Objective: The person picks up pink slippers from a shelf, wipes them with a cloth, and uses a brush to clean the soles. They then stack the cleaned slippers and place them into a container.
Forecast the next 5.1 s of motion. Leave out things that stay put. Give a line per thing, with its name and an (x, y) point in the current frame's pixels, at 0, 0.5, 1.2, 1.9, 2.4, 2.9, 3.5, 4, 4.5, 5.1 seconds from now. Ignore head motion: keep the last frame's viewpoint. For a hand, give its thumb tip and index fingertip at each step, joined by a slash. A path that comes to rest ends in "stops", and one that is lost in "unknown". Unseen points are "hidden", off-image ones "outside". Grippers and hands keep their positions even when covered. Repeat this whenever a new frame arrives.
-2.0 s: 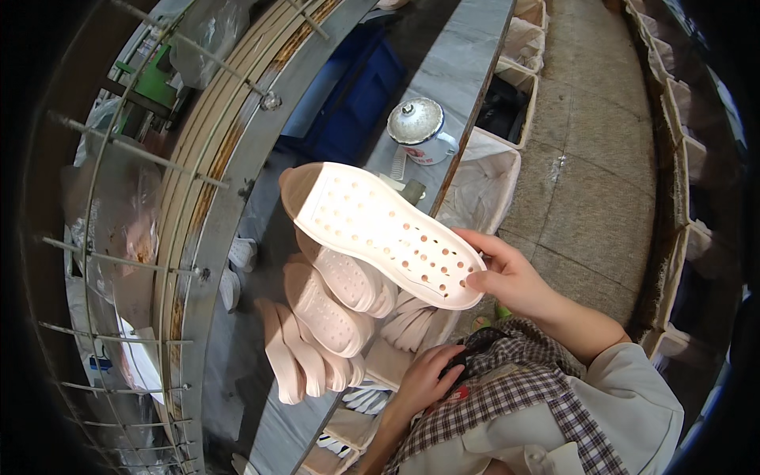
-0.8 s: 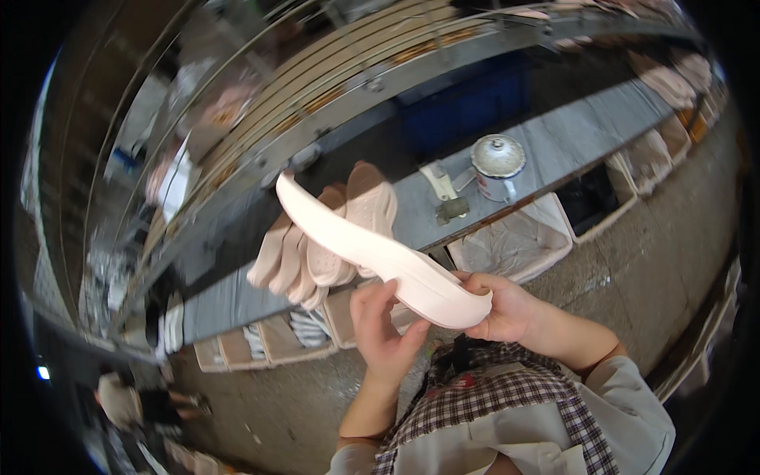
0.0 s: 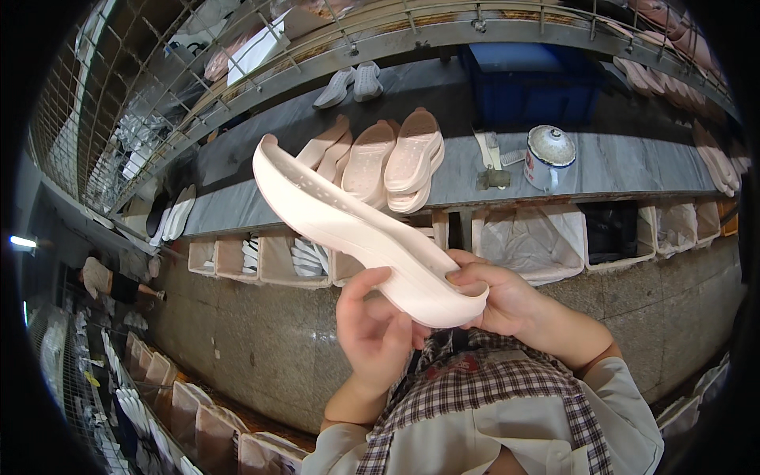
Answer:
pale pink perforated sole: (368, 235) (359, 245) (371, 227) (487, 177) (487, 159) stops
white sole with grey tread: (367, 81) (367, 81) (367, 81) (367, 81) hidden hidden hidden hidden hidden (283, 138)
white sole with grey tread: (335, 88) (335, 88) (335, 88) (335, 88) hidden hidden hidden hidden hidden (266, 138)
left hand: (404, 310)/(375, 266) (393, 318)/(367, 288) (415, 302)/(384, 272) (392, 261)/(376, 237) (277, 197)/(292, 193) (311, 177)/(335, 176) (305, 163)/(311, 160) (365, 99)/(360, 93) (358, 98)/(352, 95) (261, 162)/(269, 158)
right hand: (453, 271)/(428, 262) (442, 279)/(419, 270) (451, 264)/(429, 258) (511, 216)/(515, 203) (506, 192)/(525, 179) (437, 172)/(445, 155) (448, 165)/(457, 154) (420, 293)/(423, 288) (406, 322)/(409, 316) (409, 299)/(410, 293)

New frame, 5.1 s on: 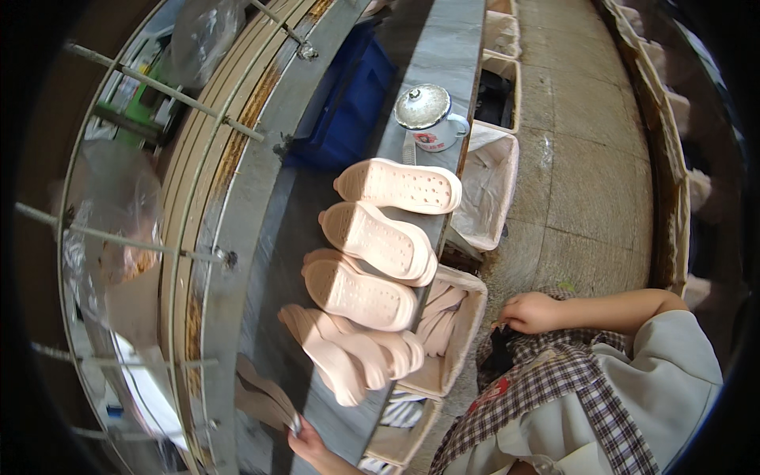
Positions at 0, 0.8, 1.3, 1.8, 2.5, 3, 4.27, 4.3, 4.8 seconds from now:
white sole with grey tread: (268, 392) (576, 404) (563, 387) (571, 393) (592, 419) (592, 423) (586, 404) (585, 404) (580, 413)
white sole with grey tread: (259, 408) (564, 358) (572, 357) (569, 347) (569, 362) (563, 361) (543, 351) stops
left hand: (283, 423)/(281, 413) (543, 402)/(516, 391) (537, 373)/(540, 352) (538, 382)/(531, 363) (549, 388)/(541, 361) (536, 387)/(532, 358) (541, 382)/(542, 360) (541, 383)/(542, 360) (541, 387)/(535, 366)
right hand: (511, 325)/(504, 322) (548, 348)/(521, 371) (551, 321)/(540, 353) (571, 334)/(540, 354) (620, 368)/(569, 348) (625, 375)/(577, 351) (583, 335)/(561, 347) (583, 335)/(561, 348) (587, 337)/(566, 354)

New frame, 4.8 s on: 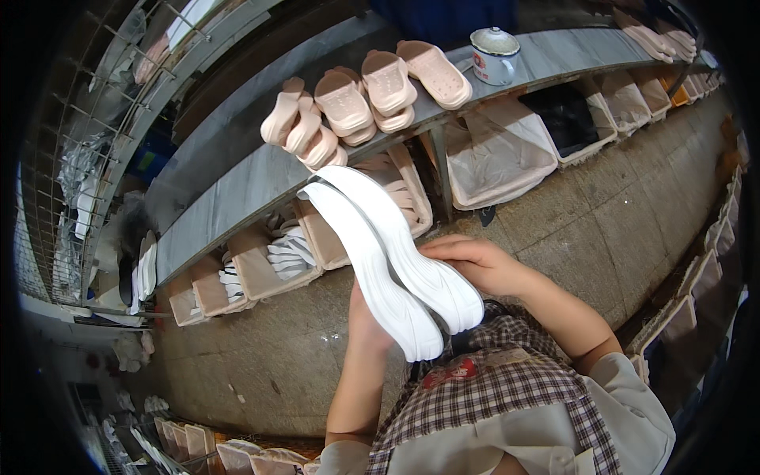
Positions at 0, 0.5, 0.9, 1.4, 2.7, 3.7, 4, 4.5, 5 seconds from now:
white sole with grey tread: (373, 273) (367, 276) (363, 281) (278, 315) (215, 196) (252, 170) (247, 176) (246, 185) (246, 185)
white sole with grey tread: (405, 247) (402, 250) (399, 255) (327, 307) (212, 321) (221, 193) stops
left hand: (379, 264)/(392, 248) (375, 267)/(387, 248) (361, 267)/(387, 248) (323, 298)/(351, 285) (197, 319)/(197, 292) (279, 295)/(281, 286) (306, 308)/(308, 299) (360, 303)/(362, 298) (442, 301)/(444, 294)
right hand: (446, 268)/(418, 252) (447, 273)/(419, 260) (447, 279)/(418, 267) (413, 319)/(389, 311) (238, 200)/(232, 215) (271, 178)/(282, 166) (266, 190)/(279, 179) (408, 306)/(414, 290) (542, 337)/(531, 343)

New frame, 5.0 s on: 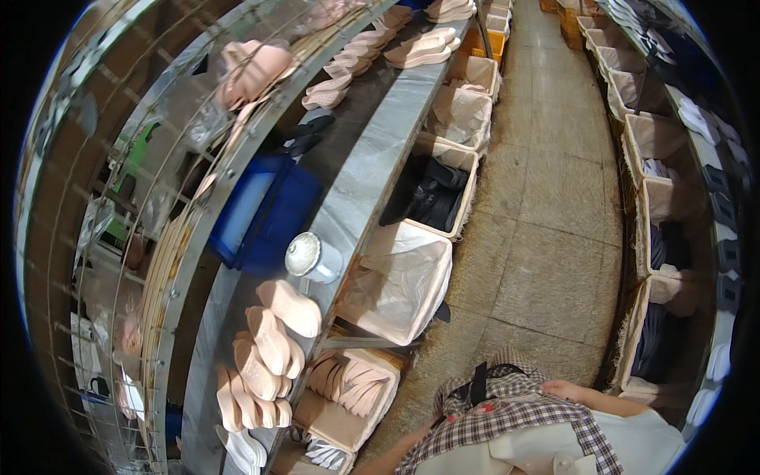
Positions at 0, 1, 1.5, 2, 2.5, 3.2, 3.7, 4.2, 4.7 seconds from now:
left hand: (442, 425)/(442, 417) (460, 228)/(455, 226) (495, 232)/(487, 233) (446, 231)/(432, 237) (412, 240)/(410, 248) (352, 95)/(344, 105) (309, 122)/(312, 121) (327, 101)/(326, 105) (323, 99)/(325, 98)
right hand: (537, 390)/(534, 397) (566, 217)/(566, 218) (570, 174)/(570, 176) (583, 179)/(586, 183) (584, 193)/(585, 196) (578, 195)/(579, 199) (548, 190)/(550, 194) (555, 192)/(556, 195) (551, 187)/(553, 192)

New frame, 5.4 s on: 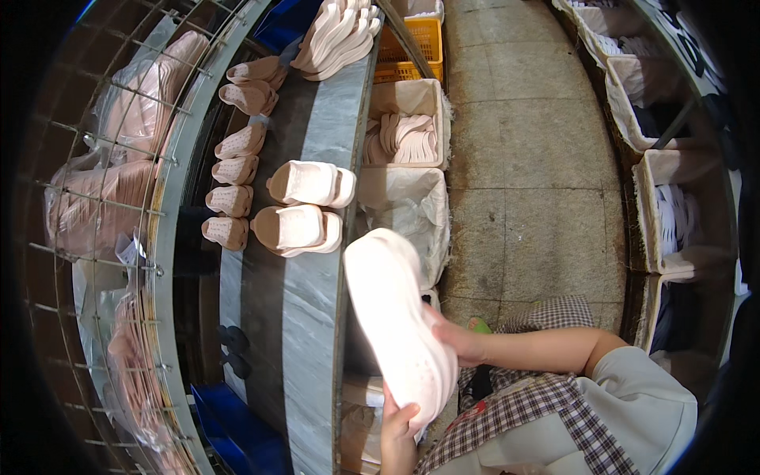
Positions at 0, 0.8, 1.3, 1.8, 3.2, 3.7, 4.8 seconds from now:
pale sole with pink tread: (392, 327) (475, 336) (481, 348) (476, 348) (465, 362) (476, 391) (436, 387)
pale sole with pink tread: (435, 350) (497, 305) (504, 331) (502, 321) (487, 291) (497, 312) (444, 330)
left hand: (417, 407)/(395, 367) (460, 323)/(482, 310) (469, 341)/(494, 327) (465, 341)/(482, 324) (473, 369)/(451, 334) (445, 340)/(466, 315) (451, 360)/(450, 331)
right hand: (426, 327)/(405, 302) (515, 310)/(484, 307) (509, 304)/(486, 331) (509, 308)/(479, 329) (520, 377)/(492, 328) (519, 346)/(490, 319) (521, 377)/(495, 355)

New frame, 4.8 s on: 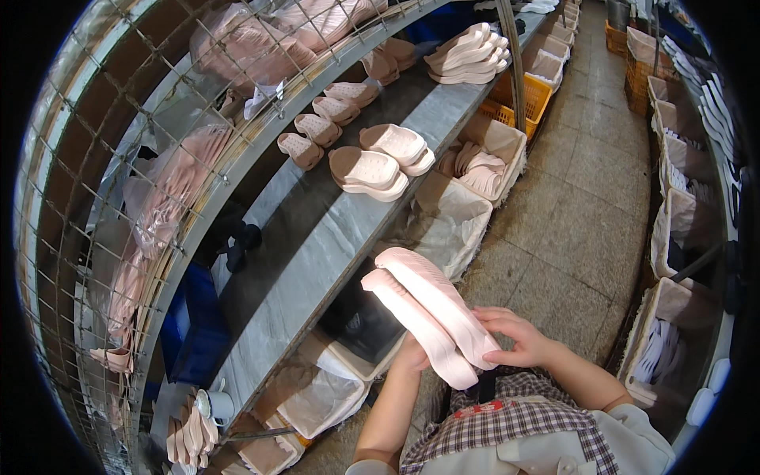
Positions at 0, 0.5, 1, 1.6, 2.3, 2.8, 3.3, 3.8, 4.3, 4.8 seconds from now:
pale sole with pink tread: (418, 329) (422, 339) (468, 348) (340, 275) (392, 338) (351, 365) (318, 343) (284, 291) stops
pale sole with pink tread: (439, 304) (439, 309) (479, 317) (395, 315) (387, 303) (334, 337) (369, 320) (403, 336) (320, 388) (286, 445)
left hand: (436, 322)/(445, 303) (438, 332)/(436, 304) (458, 344)/(445, 307) (382, 320)/(412, 293) (395, 341)/(360, 317) (340, 369)/(305, 351) (309, 351)/(296, 341) (292, 303)/(283, 296) (312, 405)/(291, 395) (301, 455)/(279, 447)
right hand: (486, 359)/(476, 327) (488, 355)/(475, 325) (496, 335)/(478, 312) (464, 401)/(440, 351) (422, 363)/(421, 296) (364, 383)/(342, 326) (385, 337)/(380, 312) (415, 362)/(417, 331) (363, 412)/(349, 393) (290, 445)/(275, 424)

